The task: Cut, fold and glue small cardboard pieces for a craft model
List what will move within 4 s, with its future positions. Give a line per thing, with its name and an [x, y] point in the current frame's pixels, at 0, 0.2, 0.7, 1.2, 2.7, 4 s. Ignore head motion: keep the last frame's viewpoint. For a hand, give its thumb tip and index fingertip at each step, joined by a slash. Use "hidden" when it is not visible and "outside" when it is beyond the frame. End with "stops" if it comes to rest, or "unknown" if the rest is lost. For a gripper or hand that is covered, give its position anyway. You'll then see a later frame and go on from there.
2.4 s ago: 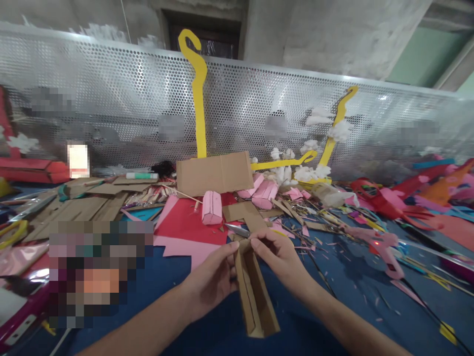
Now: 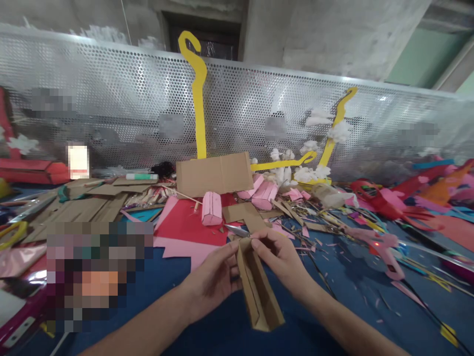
folded cardboard channel: [258, 286] [259, 287] [258, 288] [258, 288] [257, 286] [257, 273]

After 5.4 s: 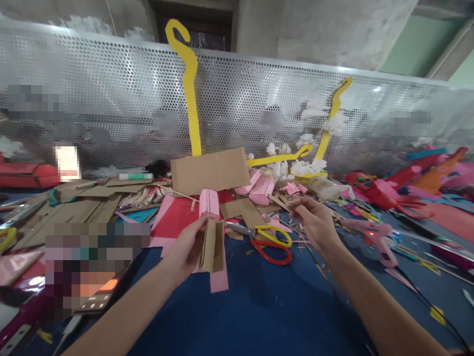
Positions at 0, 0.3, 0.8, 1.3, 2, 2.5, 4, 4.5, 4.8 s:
folded cardboard channel: [213, 245] [205, 238] [204, 237] [213, 234] [217, 227] [218, 230] [217, 217] [212, 217] [209, 217]
L-shaped cardboard sheet: [245, 211] [245, 211] [237, 209] [264, 172] [273, 241] [272, 242] [189, 166] stops
red and yellow scissors: [263, 238] [263, 238] [263, 238] [263, 238] [263, 238] [263, 238] [260, 243] [266, 223] [279, 218]
left hand: [215, 216]/[221, 219] [205, 212]/[210, 211] [204, 210]/[207, 210] [208, 210]/[207, 206] [222, 232]/[224, 213] [221, 231]/[229, 219] [201, 209]/[196, 205] unknown
right hand: [292, 205]/[290, 205] [288, 212]/[282, 209] [242, 218]/[247, 205] [270, 165]/[271, 163] [268, 214]/[266, 196] [267, 214]/[265, 198] [275, 248]/[265, 239] [273, 225]/[277, 222] [270, 219]/[272, 213]

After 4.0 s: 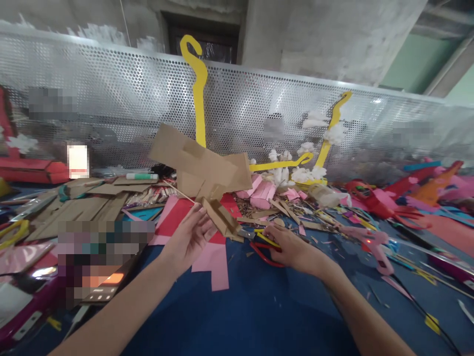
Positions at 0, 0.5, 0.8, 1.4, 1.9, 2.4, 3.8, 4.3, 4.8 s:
folded cardboard channel: [221, 218] [216, 217] [213, 217] [220, 226] [226, 234] [226, 234] [224, 241] [228, 251] [227, 251]
L-shaped cardboard sheet: [199, 168] [197, 169] [196, 169] [214, 176] [219, 178] [222, 179] [224, 176] [228, 178] [221, 193]
red and yellow scissors: [261, 243] [267, 225] [280, 220] [269, 233] [267, 233] [268, 234] [266, 233] [266, 237] [267, 238]
right hand: [274, 251]/[265, 242] [273, 229]/[277, 226] [270, 222]/[272, 217] [263, 238]/[264, 231] [263, 242]/[261, 237] [264, 243]/[263, 239] [263, 247]/[273, 246] [260, 257]/[266, 239] [262, 250]/[263, 237]

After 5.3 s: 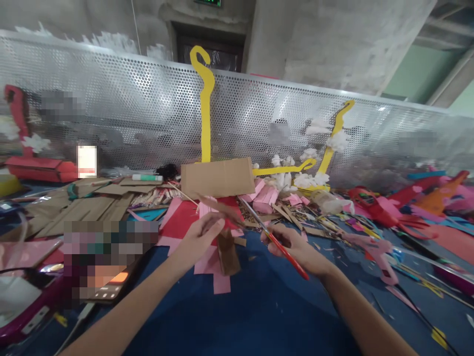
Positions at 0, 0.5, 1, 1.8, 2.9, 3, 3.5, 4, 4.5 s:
L-shaped cardboard sheet: [221, 210] [224, 215] [213, 200] [225, 231] [236, 241] [236, 241] [236, 242] [232, 242] [203, 225]
red and yellow scissors: [271, 235] [268, 236] [274, 226] [267, 241] [265, 237] [265, 237] [263, 237] [262, 235] [266, 230]
small cardboard rectangle: hidden hidden hidden hidden hidden hidden [239, 194] [240, 194] [247, 187]
left hand: [224, 221]/[224, 219] [226, 223]/[222, 216] [210, 211]/[193, 191] [211, 221]/[220, 224] [223, 232]/[232, 234] [223, 232]/[232, 233] [222, 231]/[229, 232] [217, 227]/[226, 231] [197, 211]/[203, 210]
right hand: [266, 248]/[264, 243] [262, 248]/[261, 244] [270, 234]/[264, 233] [264, 244]/[258, 253] [260, 241]/[265, 259] [259, 241]/[266, 261] [257, 246]/[267, 261] [258, 243]/[263, 259] [259, 240]/[258, 244]

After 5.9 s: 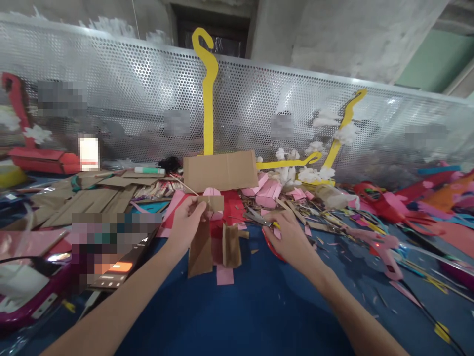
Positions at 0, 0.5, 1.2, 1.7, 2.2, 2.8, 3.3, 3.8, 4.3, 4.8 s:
folded cardboard channel: [231, 246] [249, 239] [241, 234] [246, 241] [238, 243] [244, 251] [233, 257] [238, 251] [233, 254] [234, 252]
L-shaped cardboard sheet: [201, 243] [193, 257] [194, 229] stops
red and yellow scissors: [267, 225] [285, 225] stops
small cardboard rectangle: [213, 204] [208, 204] [232, 210] [247, 225] [246, 230] [251, 230] [247, 240] [244, 225] [247, 220] [246, 219]
left hand: [207, 203]/[207, 203] [201, 206]/[201, 210] [222, 214]/[228, 210] [236, 234]/[241, 223] [242, 242]/[240, 216] [249, 248]/[253, 240] [241, 250]/[243, 232] [244, 238]/[245, 223] [243, 229]/[251, 236] [233, 224]/[248, 240]
right hand: [265, 228]/[266, 226] [252, 228]/[259, 237] [249, 236]/[253, 239] [248, 241]/[248, 239] [250, 235]/[246, 220] [258, 233]/[255, 218] [255, 251]/[252, 226] [253, 232]/[246, 222] [259, 221]/[258, 241] [258, 220]/[258, 241]

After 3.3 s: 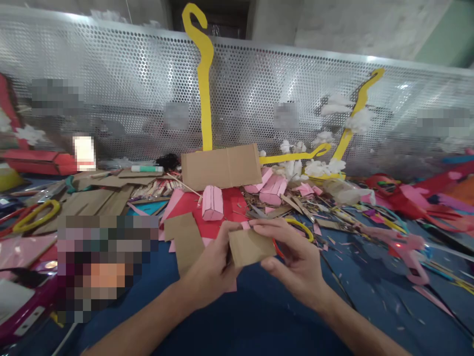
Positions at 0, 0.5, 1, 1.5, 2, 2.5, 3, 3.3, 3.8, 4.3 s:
small cardboard rectangle: [251, 246] [247, 228] [250, 222] stops
left hand: [245, 255]/[246, 236] [248, 242]/[248, 225] [246, 232]/[255, 239] [234, 226]/[252, 244] [235, 227]/[255, 245] [237, 227]/[249, 230] [240, 229]/[242, 224] stops
right hand: [260, 261]/[257, 230] [258, 237]/[249, 224] [264, 223]/[263, 244] [262, 222]/[264, 244] [263, 221]/[261, 241] [263, 222]/[264, 241] [262, 222]/[260, 239] [264, 220]/[266, 240] stops

